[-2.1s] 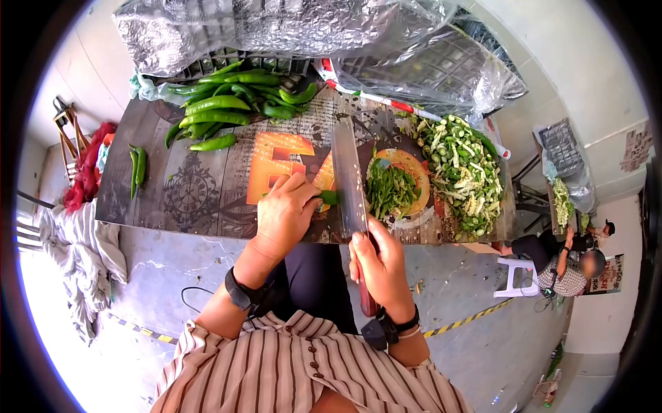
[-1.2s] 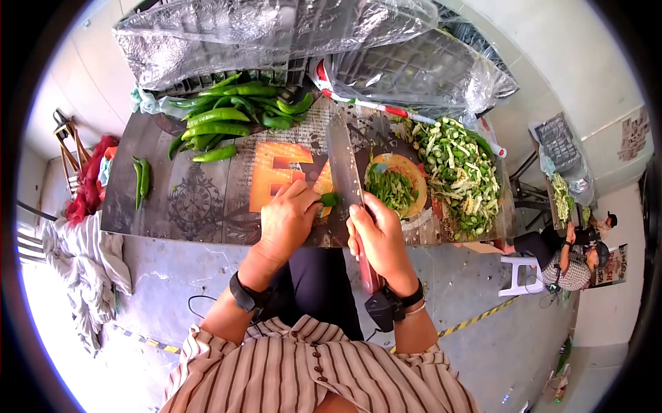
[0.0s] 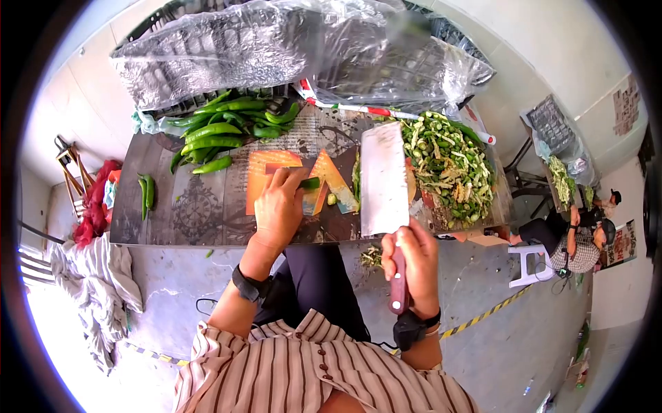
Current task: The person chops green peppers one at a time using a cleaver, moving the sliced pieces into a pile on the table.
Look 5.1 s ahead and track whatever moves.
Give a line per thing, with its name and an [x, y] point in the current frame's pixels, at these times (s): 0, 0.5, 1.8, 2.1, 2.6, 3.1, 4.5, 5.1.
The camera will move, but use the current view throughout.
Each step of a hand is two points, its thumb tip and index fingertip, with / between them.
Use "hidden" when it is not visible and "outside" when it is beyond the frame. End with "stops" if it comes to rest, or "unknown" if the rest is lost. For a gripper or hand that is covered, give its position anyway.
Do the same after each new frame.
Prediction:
cleaver with reddish wooden handle: [387, 201] [422, 224] [401, 226] [348, 220] [336, 221] [334, 220] [326, 219] [325, 216]
long green pepper: [300, 185] [314, 192] [297, 190] [284, 189] [284, 188] [284, 189] [285, 190] [280, 192]
left hand: [302, 191]/[305, 177] [329, 197]/[329, 189] [290, 197]/[295, 182] [276, 196]/[284, 181] [275, 193]/[286, 178] [276, 194]/[288, 179] [280, 195]/[287, 180] [259, 205]/[261, 188]
right hand: [401, 228]/[387, 225] [431, 251]/[419, 246] [422, 250]/[404, 246] [376, 238]/[367, 253] [364, 237]/[354, 251] [361, 236]/[352, 251] [352, 236]/[347, 251] [351, 231]/[345, 245]

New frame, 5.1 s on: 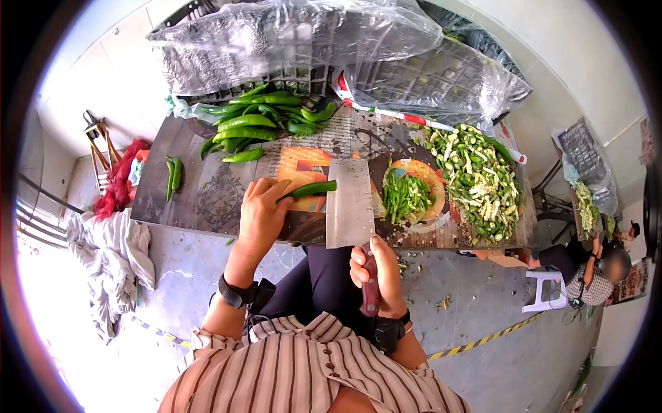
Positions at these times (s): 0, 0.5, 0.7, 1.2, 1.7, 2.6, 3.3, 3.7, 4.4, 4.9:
left hand: [287, 200]/[290, 183] [287, 200]/[291, 190] [287, 200]/[291, 190] [286, 199]/[291, 188] [284, 202]/[300, 186] stops
right hand: [376, 237]/[368, 250] [375, 237]/[364, 249] [375, 238]/[365, 251] [375, 238]/[365, 255] [377, 238]/[372, 253] [374, 232]/[369, 242] [368, 235]/[355, 247] [367, 236]/[361, 247] stops

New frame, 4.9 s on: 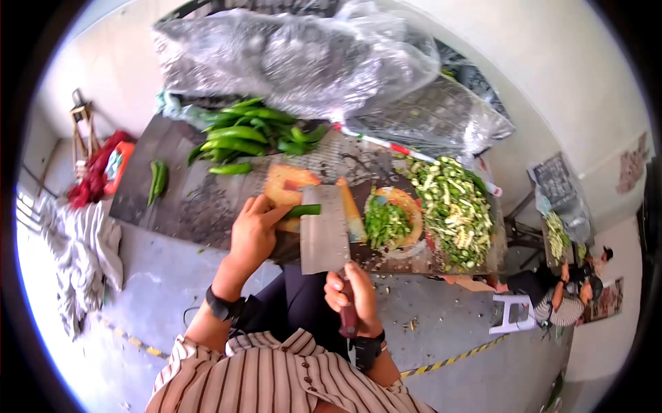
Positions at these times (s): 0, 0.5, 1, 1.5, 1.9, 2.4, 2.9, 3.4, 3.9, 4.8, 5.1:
cleaver with reddish wooden handle: [327, 244] [317, 244] [318, 244] [309, 248] [298, 251] [328, 248] [356, 257] [357, 258] [359, 259] [368, 242] [370, 238]
long green pepper: [299, 211] [298, 209] [291, 212] [291, 210] [290, 206] [293, 210] [297, 208] [314, 222] [319, 231] stops
left hand: [273, 221]/[291, 206] [272, 220]/[289, 205] [261, 222]/[262, 212] [263, 221]/[263, 218] [262, 221]/[261, 217] [261, 220]/[261, 215] [293, 217]/[298, 195] [306, 224]/[319, 213] [308, 234]/[324, 222] [327, 246]/[333, 237] [326, 248]/[331, 240]
right hand: [351, 263]/[342, 273] [344, 263]/[331, 272] [346, 264]/[330, 269] [340, 264]/[333, 282] [325, 269]/[312, 277] [351, 270]/[337, 272] [374, 279]/[364, 285] [373, 282]/[362, 286] [370, 282]/[361, 286] [374, 275]/[364, 276] [374, 271]/[365, 271]

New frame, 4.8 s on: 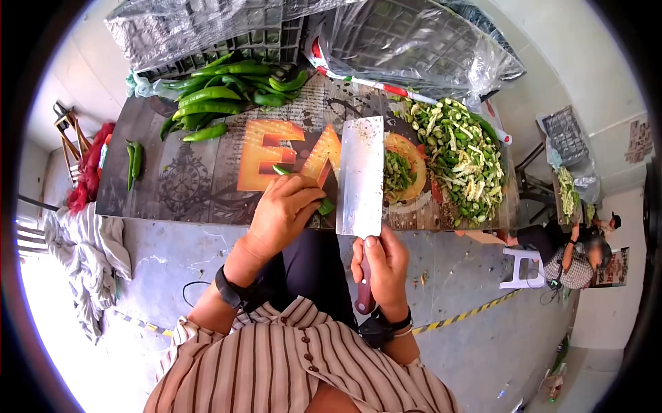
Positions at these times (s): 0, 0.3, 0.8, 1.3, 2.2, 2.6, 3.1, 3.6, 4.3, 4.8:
cleaver with reddish wooden handle: [361, 197] [363, 193] [361, 186] [349, 185] [347, 186] [336, 190] [332, 185] [338, 168] [328, 184] [355, 158]
right hand: [370, 236]/[359, 238] [369, 232]/[360, 232] [363, 233]/[356, 219] [354, 234]/[349, 213] [358, 235]/[350, 214] [350, 239]/[345, 217] [351, 231]/[342, 212] [352, 196]/[351, 208] [346, 224]/[340, 215] [364, 191]/[359, 194]

